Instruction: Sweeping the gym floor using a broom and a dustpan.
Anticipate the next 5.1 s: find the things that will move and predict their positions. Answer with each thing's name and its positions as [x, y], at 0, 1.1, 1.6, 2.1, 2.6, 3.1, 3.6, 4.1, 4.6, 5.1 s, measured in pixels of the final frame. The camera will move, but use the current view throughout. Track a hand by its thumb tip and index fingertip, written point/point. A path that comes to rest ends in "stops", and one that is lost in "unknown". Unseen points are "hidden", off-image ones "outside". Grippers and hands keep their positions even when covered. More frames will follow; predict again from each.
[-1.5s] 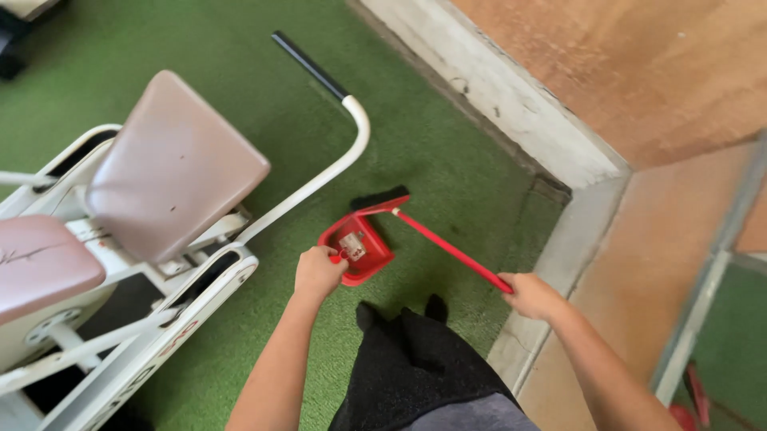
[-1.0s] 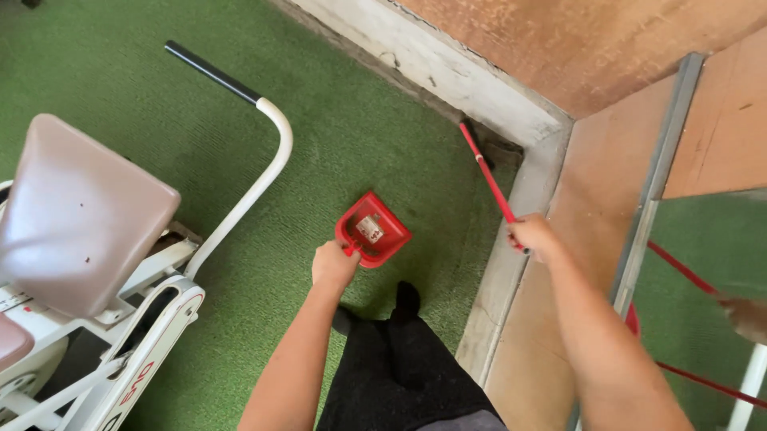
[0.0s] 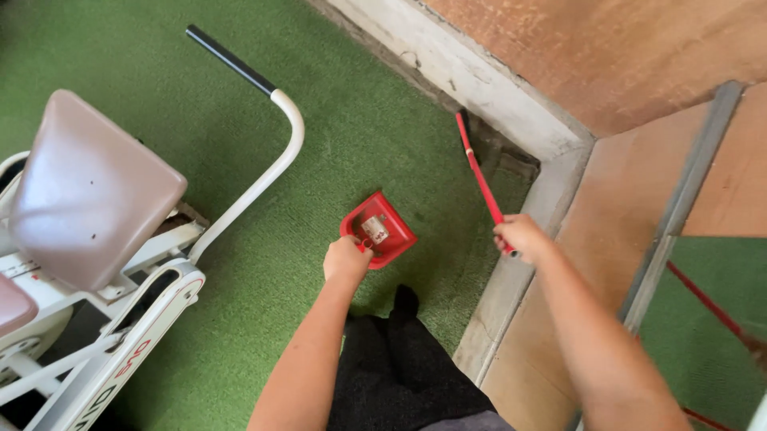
red long-handled dustpan: [378, 231] [324, 270] [321, 280] [311, 281] [270, 306] [233, 326] [233, 357] [231, 360] [211, 364] [205, 357]
red broom with black bristles: [482, 182] [392, 299] [397, 315] [360, 328] [374, 275] [324, 285] [350, 236] [308, 352] [336, 262] [280, 338]
left hand: [369, 249]/[360, 245] [317, 284]/[308, 278] [313, 298]/[305, 288] [316, 319]/[302, 299] [256, 327]/[246, 312] [223, 347]/[210, 336] [221, 383]/[205, 368] [217, 390]/[200, 375] [187, 405]/[168, 388] [195, 385]/[175, 374]
right hand: [494, 230]/[495, 231] [380, 354]/[376, 351] [422, 396]/[422, 373] [379, 401]/[379, 381] [403, 322]/[403, 324] [368, 314]/[368, 315] [401, 265]/[397, 262] [345, 393]/[337, 384] [384, 282]/[378, 277] [316, 367]/[308, 363]

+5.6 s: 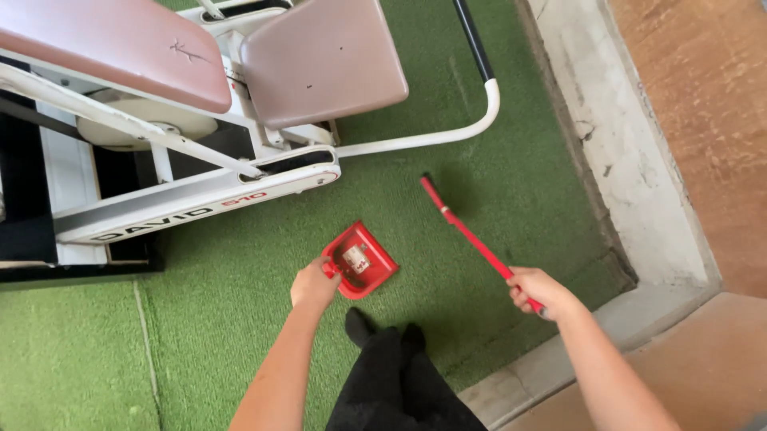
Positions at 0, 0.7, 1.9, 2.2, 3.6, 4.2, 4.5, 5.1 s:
red long-handled dustpan: [358, 260] [353, 246] [375, 222] [370, 225] [349, 235] [399, 187] [401, 194] [383, 213]
red broom with black bristles: [476, 243] [416, 254] [432, 203] [439, 156] [407, 221] [562, 142] [496, 190] [511, 225]
left hand: [340, 275]/[328, 258] [324, 251]/[320, 239] [361, 244]/[344, 241] [345, 258]/[329, 258] [337, 264]/[316, 267] [381, 212]/[364, 199] [384, 214]/[364, 201] [354, 225]/[336, 204]
right hand: [509, 282]/[498, 274] [464, 294]/[451, 283] [490, 212]/[472, 204] [461, 176]/[456, 179] [482, 224]/[457, 214] [581, 161]/[594, 167] [503, 234]/[501, 236] [547, 274]/[540, 264]

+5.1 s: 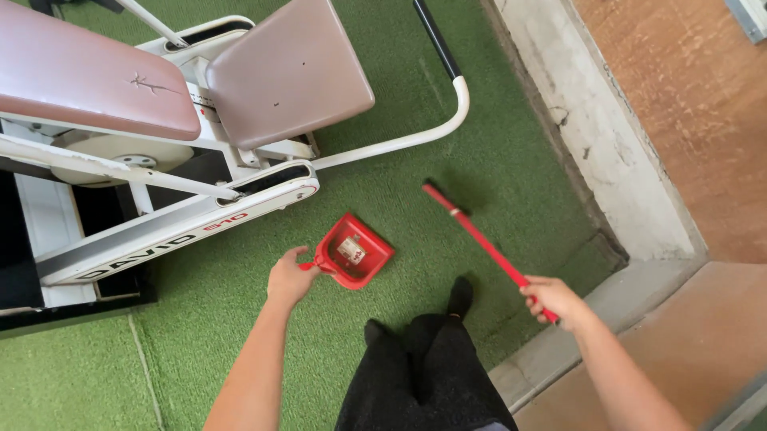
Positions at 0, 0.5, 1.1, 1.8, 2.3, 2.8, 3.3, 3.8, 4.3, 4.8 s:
red long-handled dustpan: [352, 251] [338, 267] [306, 270] [284, 280] [272, 308] [252, 305] [184, 326] [165, 335] [148, 332] [163, 330]
red broom with black bristles: [484, 243] [380, 301] [439, 185] [335, 221] [315, 274] [368, 211] [311, 247] [269, 307] [287, 269] [250, 321]
left hand: [324, 269]/[303, 248] [325, 277]/[308, 254] [273, 321]/[244, 308] [268, 330]/[235, 330] [263, 341]/[230, 353] [221, 351]/[185, 354] [164, 343]/[130, 332] [135, 351]/[105, 334] [130, 349]/[102, 332] [144, 349]/[117, 329]
right hand: [526, 290]/[519, 279] [406, 343]/[404, 339] [461, 200]/[465, 201] [386, 223]/[375, 218] [365, 278]/[355, 280] [422, 208]/[411, 205] [330, 283]/[332, 283] [323, 332]/[321, 318] [300, 316]/[303, 308] [301, 347]/[298, 329]

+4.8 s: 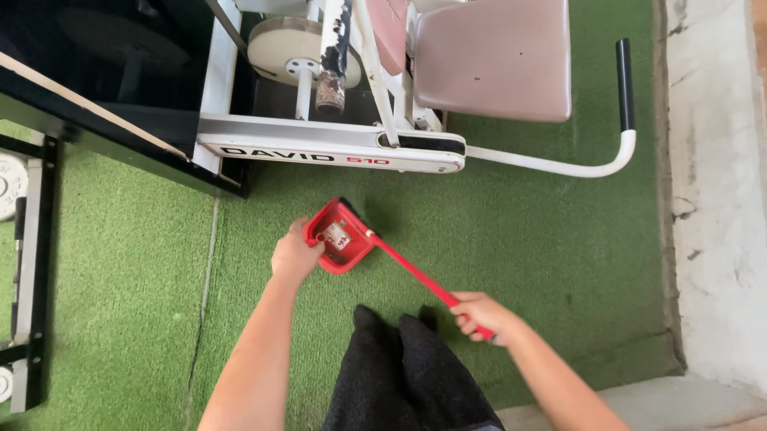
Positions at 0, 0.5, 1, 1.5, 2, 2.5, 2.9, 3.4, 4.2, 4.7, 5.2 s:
red long-handled dustpan: [339, 237] [351, 231] [345, 233] [306, 234] [253, 229] [239, 230] [235, 228] [228, 227] [192, 239] [193, 242] [173, 248]
red broom with black bristles: [409, 266] [524, 243] [441, 232] [377, 261] [332, 262] [333, 270] [320, 248] [344, 265] [237, 264] [372, 237] [219, 295]
left hand: [322, 245]/[303, 217] [328, 249]/[304, 225] [319, 238]/[300, 217] [268, 228]/[254, 207] [230, 236]/[223, 210] [223, 235]/[214, 208] [224, 237]/[217, 209] [200, 245]/[188, 220] [161, 256]/[140, 236] [163, 257]/[151, 235] [158, 252]/[154, 240]
right hand: [455, 312]/[445, 294] [548, 267]/[545, 269] [429, 282]/[433, 282] [408, 328]/[414, 306] [321, 317]/[320, 311] [365, 339]/[375, 314] [315, 300]/[317, 292] [381, 322]/[381, 308] [255, 313]/[255, 306] [390, 275]/[387, 274] [215, 348]/[222, 329]

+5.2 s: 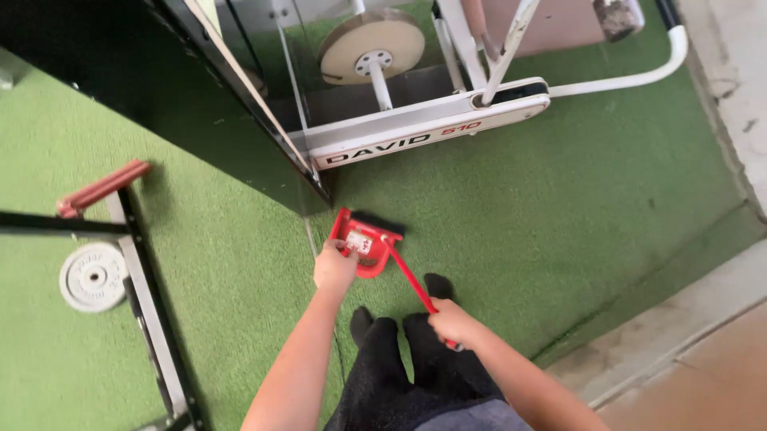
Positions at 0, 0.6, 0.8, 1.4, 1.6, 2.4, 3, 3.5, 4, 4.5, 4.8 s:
red long-handled dustpan: [362, 245] [338, 260] [336, 264] [335, 260] [330, 262] [345, 268] [398, 277] [394, 276] [385, 270] [332, 278] [321, 286]
red broom with black bristles: [410, 277] [487, 255] [451, 262] [423, 279] [454, 255] [440, 297] [525, 293] [452, 313] [440, 298] [430, 282] [432, 272]
left hand: [354, 253]/[340, 245] [319, 267]/[310, 254] [320, 271]/[310, 258] [325, 269]/[315, 260] [324, 273]/[316, 263] [333, 279]/[328, 267] [384, 290]/[380, 279] [376, 289]/[372, 280] [363, 292]/[356, 284] [317, 300]/[310, 293] [321, 302]/[312, 294]
right hand: [432, 320]/[424, 305] [504, 294]/[508, 293] [448, 297]/[450, 298] [468, 329]/[461, 312] [462, 299]/[464, 295] [481, 358]/[474, 336] [523, 329]/[526, 334] [495, 372]/[485, 351] [454, 340]/[453, 338] [473, 324]/[469, 317] [464, 297]/[468, 299]

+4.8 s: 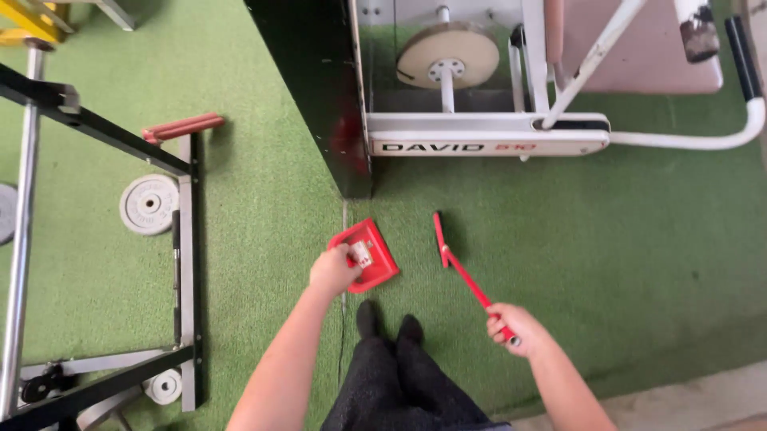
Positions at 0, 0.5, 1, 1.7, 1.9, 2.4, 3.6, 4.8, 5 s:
red long-handled dustpan: [363, 255] [363, 248] [354, 238] [323, 229] [322, 228] [322, 232] [325, 246] [364, 273] [361, 275]
red broom with black bristles: [466, 278] [442, 271] [439, 257] [444, 265] [458, 272] [367, 282] [438, 314] [427, 319] [379, 326]
left hand: [359, 270]/[352, 260] [364, 248]/[357, 244] [347, 239]/[339, 236] [312, 228]/[307, 236] [311, 228]/[302, 237] [312, 235]/[307, 239] [307, 249]/[309, 246] [345, 277]/[342, 271] [341, 279]/[336, 275]
right hand: [491, 310]/[494, 313] [449, 297]/[452, 302] [447, 285]/[453, 291] [460, 320]/[462, 309] [452, 317]/[452, 318] [387, 343]/[390, 327] [441, 379]/[445, 366] [408, 358]/[406, 358] [374, 381]/[374, 371]

